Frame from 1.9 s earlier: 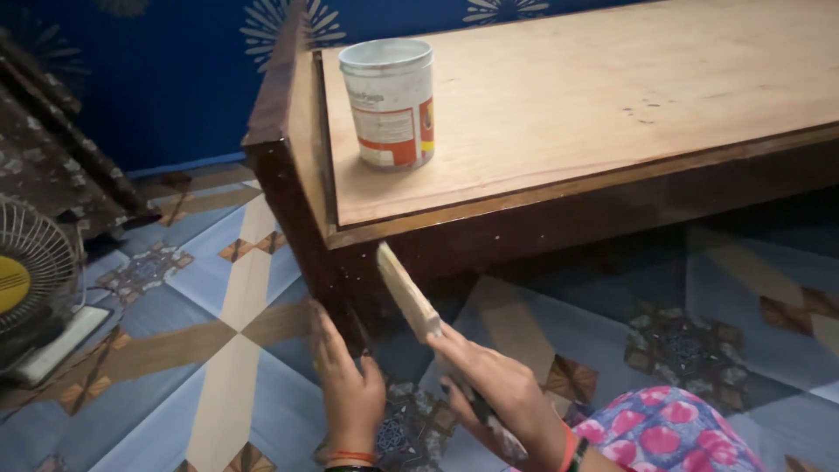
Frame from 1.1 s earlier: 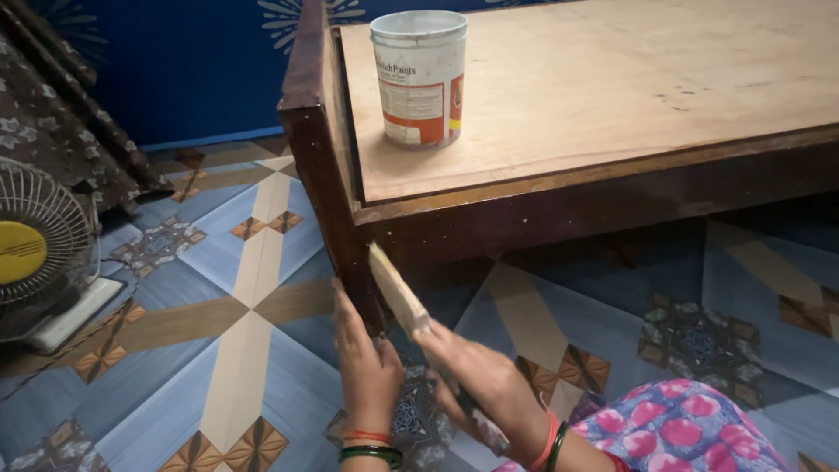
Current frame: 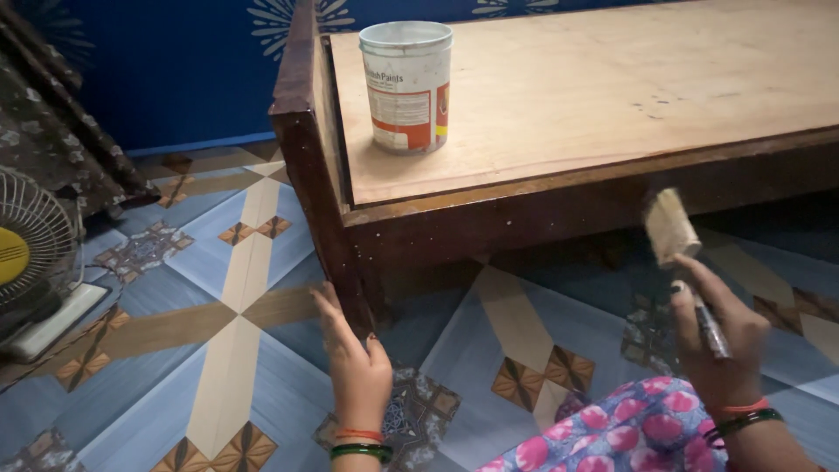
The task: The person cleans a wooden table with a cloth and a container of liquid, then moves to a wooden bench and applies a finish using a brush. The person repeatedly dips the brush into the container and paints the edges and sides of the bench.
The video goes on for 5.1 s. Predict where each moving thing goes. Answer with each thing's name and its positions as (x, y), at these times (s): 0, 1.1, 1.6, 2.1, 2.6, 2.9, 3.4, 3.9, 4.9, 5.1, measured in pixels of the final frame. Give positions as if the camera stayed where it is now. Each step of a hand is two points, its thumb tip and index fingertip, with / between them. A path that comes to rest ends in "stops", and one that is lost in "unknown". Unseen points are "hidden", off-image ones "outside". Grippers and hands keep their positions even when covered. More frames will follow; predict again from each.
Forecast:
paintbrush with pale bristles: (687, 269) (754, 321) (582, 354) (716, 310) (572, 339) (579, 359) (504, 314) (569, 185) (522, 176) (461, 217)
left hand: (369, 337)/(310, 290) (401, 345)/(360, 287) (410, 354)/(374, 293) (412, 363)/(380, 307) (528, 374)/(505, 295) (558, 358)/(535, 280) (531, 296)/(503, 238) (613, 182)/(597, 148) (549, 186)/(542, 172) (473, 217)/(457, 215)
right hand: (676, 287)/(671, 259) (734, 337)/(739, 305) (591, 391)/(580, 349) (701, 317)/(706, 288) (570, 374)/(569, 320) (608, 410)/(596, 344) (669, 245)/(704, 167) (685, 257)/(697, 187) (688, 264)/(699, 194) (687, 264)/(697, 194)

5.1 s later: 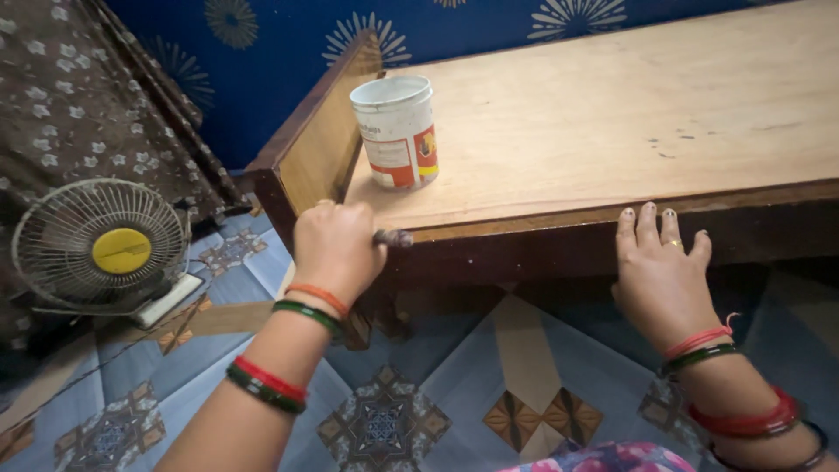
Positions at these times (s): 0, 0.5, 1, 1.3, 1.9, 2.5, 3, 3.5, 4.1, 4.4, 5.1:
paintbrush with pale bristles: (367, 236) (384, 262) (307, 205) (324, 195) (337, 179) (340, 179) (345, 171) (339, 185) (407, 188) (481, 181) (431, 234)
left hand: (379, 235)/(363, 235) (364, 239)/(364, 237) (318, 220)/(318, 200) (328, 200)/(329, 201) (343, 193)/(333, 192) (344, 198)/(330, 195) (347, 191)/(338, 186) (337, 210)/(335, 211) (401, 217)/(393, 209) (499, 200)/(492, 211) (437, 237)/(439, 220)
right hand: (625, 282)/(630, 211) (621, 282)/(628, 209) (622, 280)/(632, 206) (625, 281)/(634, 210) (633, 282)/(641, 210) (632, 275)/(636, 207) (650, 268)/(647, 211) (646, 263)/(642, 209) (655, 267)/(647, 222) (655, 275)/(647, 228) (641, 286)/(650, 233)

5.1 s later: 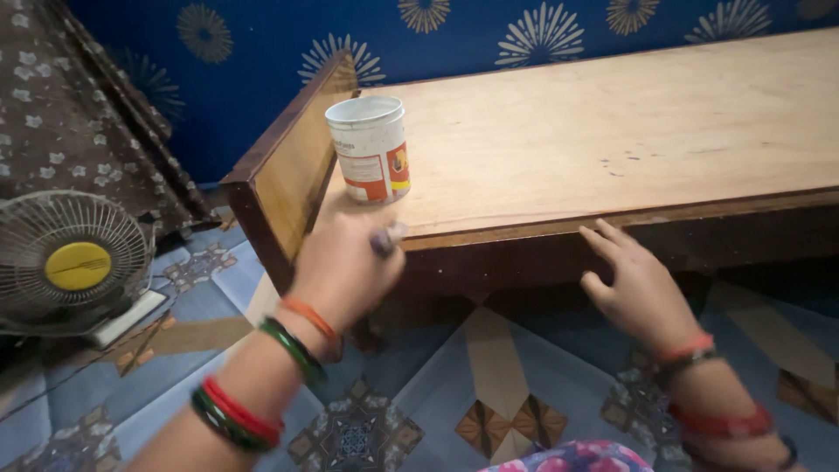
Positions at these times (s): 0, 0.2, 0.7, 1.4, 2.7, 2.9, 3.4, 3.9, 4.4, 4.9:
paintbrush with pale bristles: (392, 235) (462, 291) (494, 335) (617, 265) (639, 244) (522, 283) (679, 244) (522, 293) (695, 227) (634, 234)
left hand: (397, 237)/(399, 221) (453, 303)/(457, 267) (483, 344)/(477, 299) (285, 269)/(291, 218) (323, 280)/(313, 243) (328, 275)/(318, 240) (317, 273)/(304, 248) (327, 273)/(313, 240) (315, 276)/(299, 248) (322, 273)/(307, 242)
right hand: (583, 273)/(586, 225) (548, 339)/(545, 292) (490, 388)/(497, 349) (656, 278)/(644, 261) (647, 260)/(648, 239) (538, 305)/(533, 279) (692, 264)/(695, 254) (543, 337)/(538, 308) (701, 243)/(703, 233) (646, 259)/(648, 245)

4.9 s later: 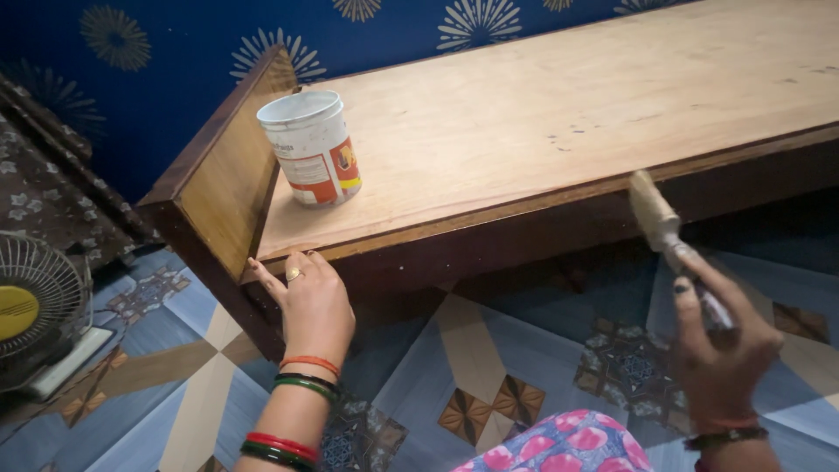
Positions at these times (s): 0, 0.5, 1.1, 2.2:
paintbrush with pale bristles: (675, 249) (593, 292) (503, 339) (598, 334)
right hand: (689, 279)/(692, 263) (598, 336)/(603, 310) (525, 391)/(513, 363) (622, 385)/(606, 365)

